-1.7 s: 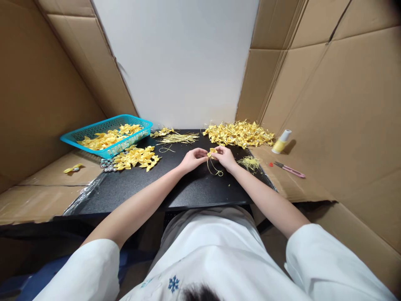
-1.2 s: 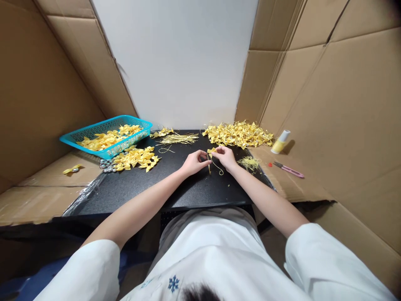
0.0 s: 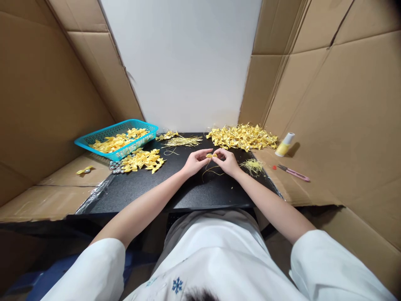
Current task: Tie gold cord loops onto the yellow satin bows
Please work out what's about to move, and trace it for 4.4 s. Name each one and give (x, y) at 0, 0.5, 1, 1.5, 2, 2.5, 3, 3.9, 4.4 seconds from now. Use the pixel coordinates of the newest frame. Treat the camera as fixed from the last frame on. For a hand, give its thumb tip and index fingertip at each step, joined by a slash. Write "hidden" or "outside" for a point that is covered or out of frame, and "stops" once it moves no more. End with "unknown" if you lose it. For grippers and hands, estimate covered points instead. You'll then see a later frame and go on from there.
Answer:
yellow satin bow: (211, 156) (208, 158) (210, 159) (207, 153) (207, 158) (205, 162) (206, 169) (203, 172) (201, 172)
thin gold cord: (211, 171) (207, 171) (212, 168) (208, 171) (212, 147) (213, 152) (213, 155) (207, 158) (209, 155)
left hand: (213, 159)/(213, 152) (212, 160)/(212, 154) (213, 161)/(212, 157) (207, 154)/(206, 150) (206, 159)/(206, 156) (203, 161)/(205, 160) (206, 167)/(206, 166) (201, 152)/(201, 157) (196, 155)/(196, 158)
right hand: (212, 157)/(214, 158) (208, 164)/(206, 163) (213, 155)/(213, 157) (205, 163)/(208, 159) (223, 129)/(223, 134) (214, 149)/(215, 149) (223, 168)/(224, 169) (210, 157)/(208, 159) (215, 155)/(212, 158)

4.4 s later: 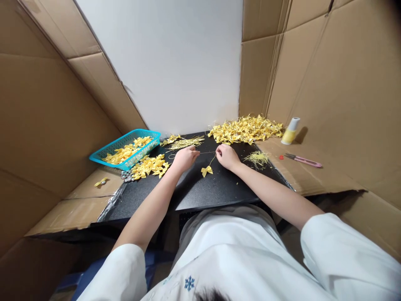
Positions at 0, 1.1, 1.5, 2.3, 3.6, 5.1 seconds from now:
left hand: (199, 154)/(200, 158) (210, 152)/(210, 150) (210, 153)/(210, 150) (210, 154)/(210, 157) stops
right hand: (218, 152)/(216, 156) (210, 151)/(214, 150) (210, 151)/(214, 150) (210, 152)/(216, 151) (213, 153)/(213, 155) (215, 158)/(213, 157)

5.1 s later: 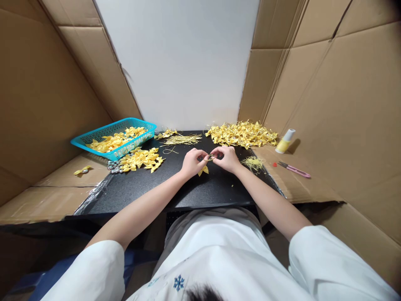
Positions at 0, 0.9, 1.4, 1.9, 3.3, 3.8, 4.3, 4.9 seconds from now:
yellow satin bow: (204, 170) (203, 170) (203, 171) (204, 169) (208, 158) (204, 164) (206, 165) (203, 155)
thin gold cord: (209, 159) (209, 160) (209, 161) (205, 166) (208, 159) stops
left hand: (208, 157)/(209, 159) (209, 161)/(208, 162) (209, 163)/(207, 163) (202, 171)/(199, 171) (208, 161)/(203, 165) (205, 165)/(203, 168) (205, 167)/(203, 170) (201, 157)/(197, 162)
right hand: (212, 159)/(210, 157) (211, 159)/(212, 160) (211, 161)/(212, 163) (207, 168)/(209, 170) (210, 158)/(214, 164) (207, 161)/(203, 162) (207, 160)/(207, 163) (206, 159)/(209, 165)

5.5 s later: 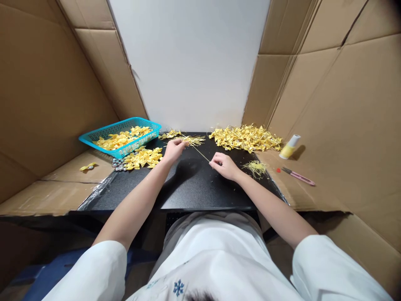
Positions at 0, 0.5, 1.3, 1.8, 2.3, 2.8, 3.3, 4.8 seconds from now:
yellow satin bow: (187, 142) (192, 143) (197, 151) (195, 144) (198, 141) (220, 168) (215, 156) (213, 157)
thin gold cord: (200, 153) (207, 153) (212, 147) (212, 145) (211, 153) (217, 164) (227, 155) (217, 158)
left hand: (188, 143)/(186, 147) (192, 142)/(187, 145) (197, 152)/(194, 156) (194, 146)/(192, 147) (196, 144)/(193, 145) (219, 171)/(214, 173) (215, 157)/(213, 161) (211, 158)/(207, 164)
right hand: (210, 164)/(214, 169) (217, 161)/(219, 164) (232, 138)/(233, 143) (234, 136)/(237, 137) (219, 153)/(223, 155) (214, 154)/(216, 156) (231, 139)/(233, 142) (215, 149)/(218, 156)

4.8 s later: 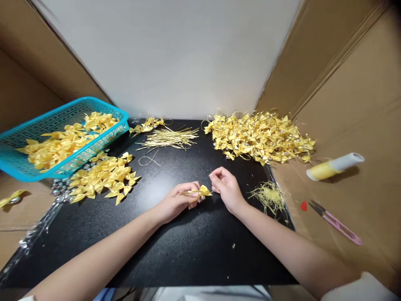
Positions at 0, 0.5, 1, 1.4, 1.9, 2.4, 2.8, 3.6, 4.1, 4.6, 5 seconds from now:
yellow satin bow: (204, 192) (194, 182) (197, 184) (198, 189) stops
thin gold cord: (212, 190) (200, 185) (202, 187) (203, 191) stops
left hand: (201, 198)/(195, 204) (191, 183)/(188, 191) (195, 186)/(192, 194) (197, 190)/(193, 200) stops
right hand: (209, 174)/(213, 179) (202, 187)/(201, 191) (204, 189)/(201, 194) (204, 193)/(201, 197) stops

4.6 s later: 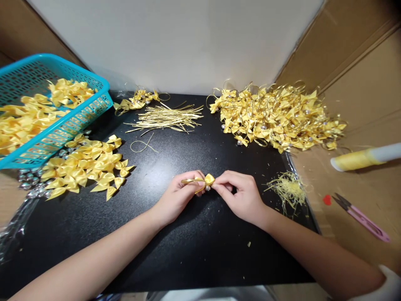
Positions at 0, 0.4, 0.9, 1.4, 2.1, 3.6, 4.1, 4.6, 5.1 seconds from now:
yellow satin bow: (208, 181) (209, 181) (208, 179) (207, 183) (206, 189) (206, 176) (210, 174) stops
thin gold cord: (213, 184) (213, 184) (214, 184) (215, 177) (210, 183) (254, 168) (217, 178) (232, 178) (217, 188)
left hand: (206, 185)/(202, 194) (207, 186)/(203, 194) (207, 183)/(203, 192) (213, 185)/(209, 196) (215, 190)/(206, 200) (209, 178)/(203, 188) (214, 174)/(205, 165) (215, 177)/(207, 173) (212, 174)/(208, 177)
right hand: (214, 184)/(213, 192) (211, 185)/(211, 190) (212, 181)/(211, 187) (212, 184)/(210, 185) (211, 190)/(211, 191) (356, 148)/(360, 148) (218, 184)/(215, 183) (250, 174)/(247, 174) (219, 180)/(216, 185)

